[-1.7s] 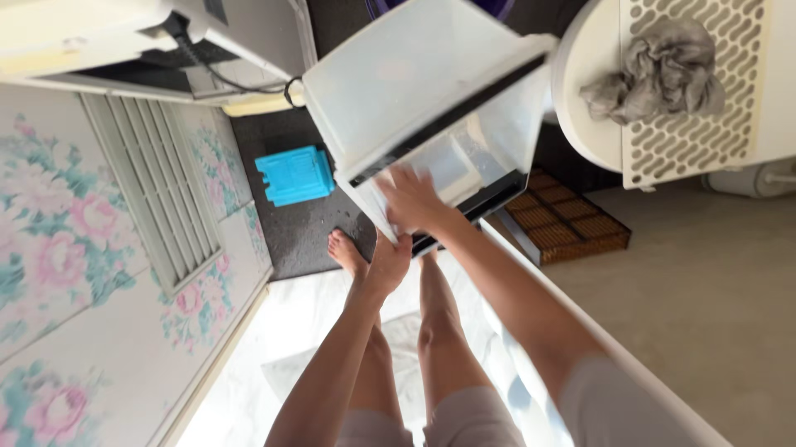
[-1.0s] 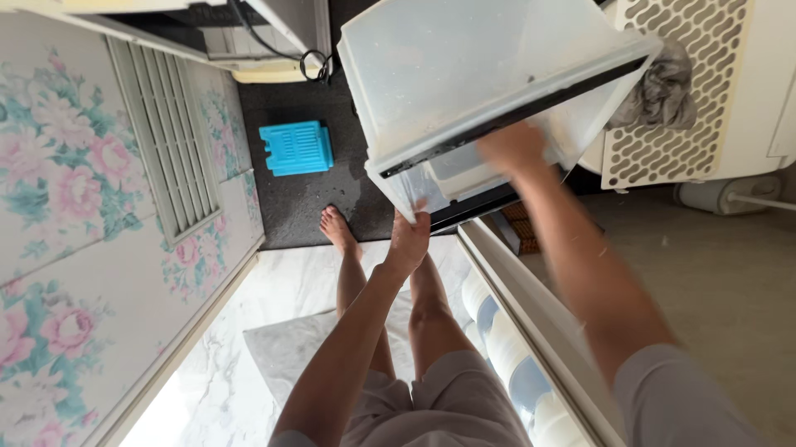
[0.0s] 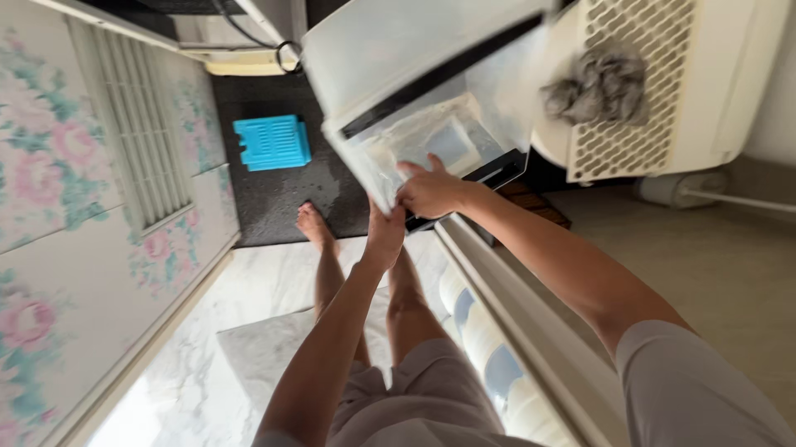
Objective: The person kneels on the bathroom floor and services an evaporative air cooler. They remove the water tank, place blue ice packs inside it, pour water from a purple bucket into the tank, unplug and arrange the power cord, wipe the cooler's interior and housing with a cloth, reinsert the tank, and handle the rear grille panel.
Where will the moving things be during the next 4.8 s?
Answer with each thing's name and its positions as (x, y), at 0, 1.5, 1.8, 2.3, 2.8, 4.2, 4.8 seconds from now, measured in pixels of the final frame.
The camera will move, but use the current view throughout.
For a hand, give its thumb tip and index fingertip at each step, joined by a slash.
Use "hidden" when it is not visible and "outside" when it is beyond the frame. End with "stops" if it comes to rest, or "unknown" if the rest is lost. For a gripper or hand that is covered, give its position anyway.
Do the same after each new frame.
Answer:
translucent water tank with black trim: (429, 106) (453, 131) (438, 125) (454, 118) (444, 115) (403, 105) (432, 110)
left hand: (402, 204)/(380, 172) (433, 166)/(406, 145) (454, 188)/(440, 171) (445, 223)/(426, 222) (429, 171)/(401, 128) (383, 186)/(387, 178) (405, 189)/(414, 180)
right hand: (403, 203)/(397, 209) (492, 144)/(559, 105) (492, 124)/(533, 78) (503, 105)/(525, 42) (483, 91)/(484, 14) (408, 160)/(397, 146) (373, 174)/(355, 171)

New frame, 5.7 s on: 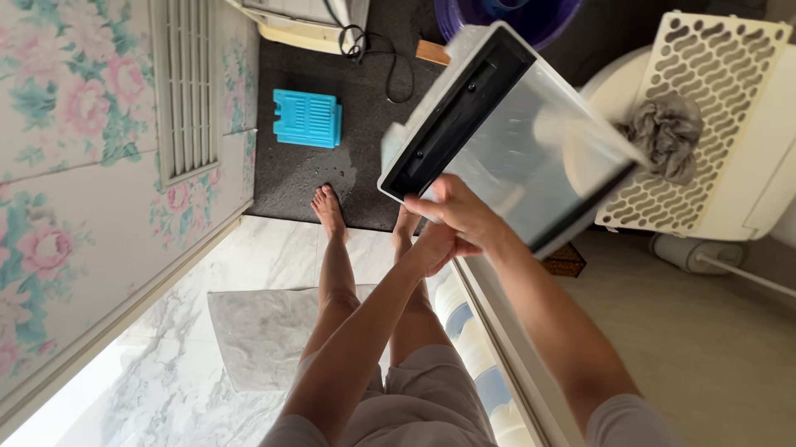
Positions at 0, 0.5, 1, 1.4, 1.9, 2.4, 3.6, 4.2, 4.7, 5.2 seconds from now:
translucent water tank with black trim: (507, 139) (486, 110) (503, 125) (506, 136) (489, 134) (471, 146) (446, 116) stops
light blue plastic cup: hidden (503, 10) (503, 10) (503, 10) (503, 10) (503, 10) (503, 10) outside (471, 4) (497, 56)
left hand: (464, 217)/(470, 212) (421, 157)/(416, 154) (491, 170)/(429, 148) (522, 203)/(451, 176) (527, 211)/(456, 184) (435, 177)/(389, 153) (399, 110)/(379, 83) (409, 88)/(404, 52) (411, 88)/(400, 54) (414, 87)/(408, 45)
right hand: (416, 186)/(415, 174) (507, 139)/(494, 138) (553, 188)/(537, 151) (537, 216)/(516, 171) (512, 244)/(487, 196) (502, 183)/(511, 174) (499, 27)/(506, 11) outside (482, 7)/outside (531, 57)/(529, 39)

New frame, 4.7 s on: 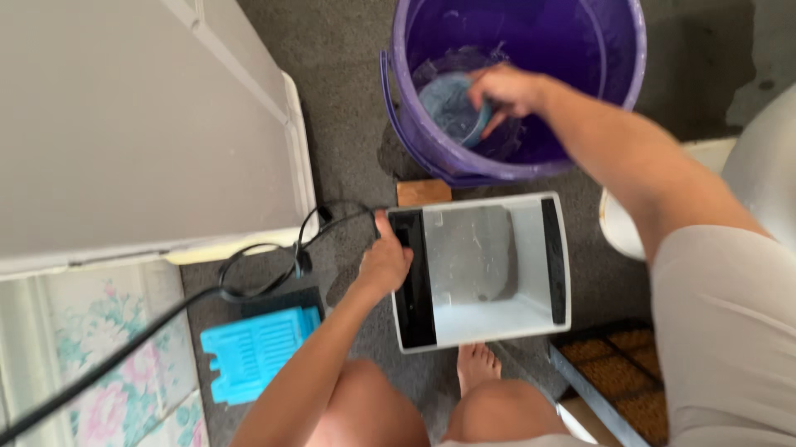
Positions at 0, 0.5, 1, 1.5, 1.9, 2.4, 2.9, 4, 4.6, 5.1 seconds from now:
purple bucket: (516, 72) (516, 72) (516, 72) (516, 72) (506, 150) (517, 154) (470, 180) (360, 444) stops
light blue plastic cup: (453, 109) (584, 171) (555, 254) (606, 180) (518, 163) (446, 150) hidden (330, 322) (317, 330) (430, 353)
blue ribbed ice pack: (255, 354) (255, 354) (255, 354) (255, 354) (255, 354) (255, 354) (255, 354) (255, 354) (242, 405) (360, 423)
left hand: (406, 251)/(373, 212) (411, 253)/(378, 199) (444, 269)/(430, 222) (472, 147)/(408, 135) (459, 204)/(422, 181) (476, 217)/(448, 195) (477, 161)/(425, 144) (341, 339)/(302, 303) (303, 383)/(272, 364) (344, 347)/(346, 322)
right hand: (472, 107)/(450, 89) (687, 148)/(633, 116) (533, 286)/(579, 244) (555, 227)/(597, 198) unknown

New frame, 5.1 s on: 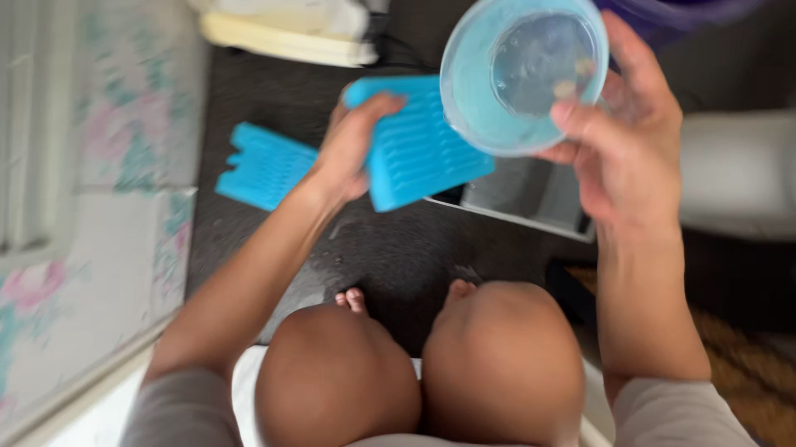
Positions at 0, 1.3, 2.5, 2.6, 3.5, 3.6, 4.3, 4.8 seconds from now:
light blue plastic cup: (525, 72) (640, 127) (324, 147) (320, 138) (370, 101) (372, 107) (684, 73) (655, 88)
blue ribbed ice pack: (417, 139) (510, 159) (504, 167) stops
blue ribbed ice pack: (267, 168) (267, 168) (267, 168) (267, 168) (327, 166) (337, 170) (553, 135) (498, 174)
left hand: (397, 103)/(399, 94) (513, 164)/(507, 143) (304, 157)/(239, 193) (296, 150)/(249, 183) (341, 186)/(363, 148) (350, 190)/(373, 156) (530, 148)/(571, 110) (503, 167)/(513, 150)
right hand: (561, 108)/(598, 20) (657, 161)/(667, 125) (335, 158)/(329, 106) (330, 151)/(326, 99) (393, 118)/(390, 43) (392, 128)/(387, 54) (769, 77)/(737, 59) (695, 108)/(687, 76)

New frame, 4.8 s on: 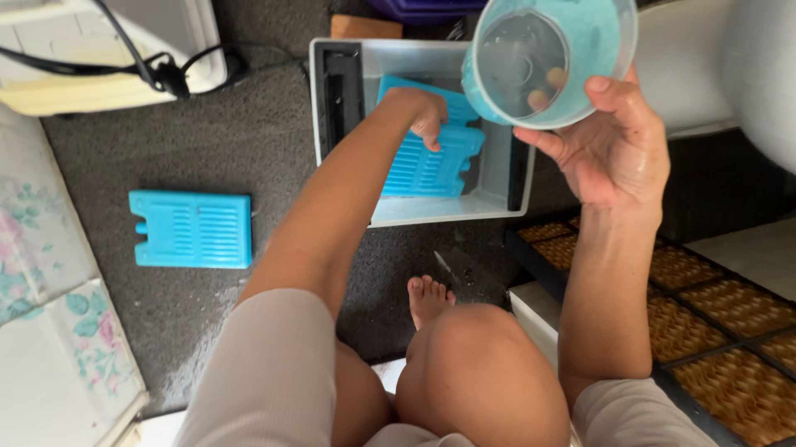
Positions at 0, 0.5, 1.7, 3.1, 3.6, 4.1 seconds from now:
purple bucket: (423, 9) (423, 9) (423, 9) (423, 9) (423, 9) outside
light blue plastic cup: (547, 60) (437, 87) (123, 245) hidden outside outside
blue ribbed ice pack: (429, 161) (420, 178) stops
blue ribbed ice pack: (192, 230) (192, 230) (226, 235) (442, 112) (433, 124) (429, 114)
left hand: (431, 153)/(440, 126) (246, 176)/(217, 184) (256, 221)/(246, 192) (448, 130)/(473, 61) (434, 127)/(434, 98) outside
right hand: (597, 85)/(586, 29) (486, 118)/(456, 83) (177, 265)/(93, 212) unknown

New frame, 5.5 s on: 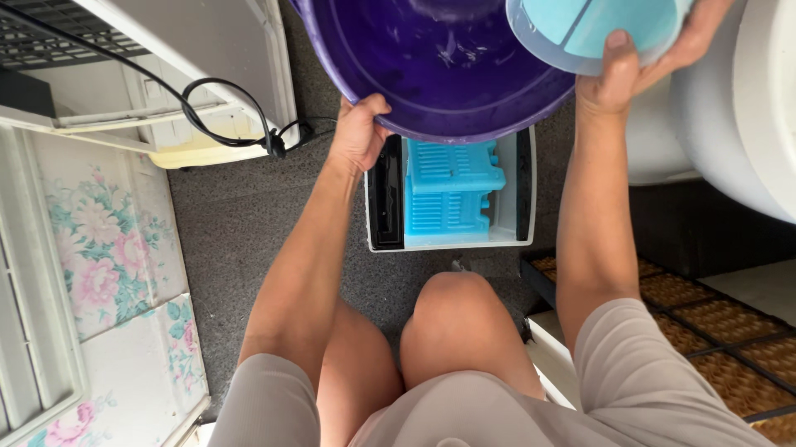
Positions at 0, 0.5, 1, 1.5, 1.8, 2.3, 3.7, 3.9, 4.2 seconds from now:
purple bucket: (442, 52) (462, 42) (482, 40) (469, 26) (447, 12) (457, 29) (469, 32) (454, 15) outside
light blue plastic cup: (597, 27) (706, 35) (720, 33) (736, 31) (747, 30) (694, 43) hidden outside (492, 18)
left hand: (385, 105)/(378, 77) (392, 81)/(380, 62) (397, 58)/(381, 31) (386, 57)/(368, 29) (387, 54)/(374, 28) (393, 52)/(375, 24) (404, 74)/(365, 16) (420, 72)/(352, 37) (450, 52)/(378, 52)
right hand: (613, 42)/outside (713, 44)/(757, 28) unknown

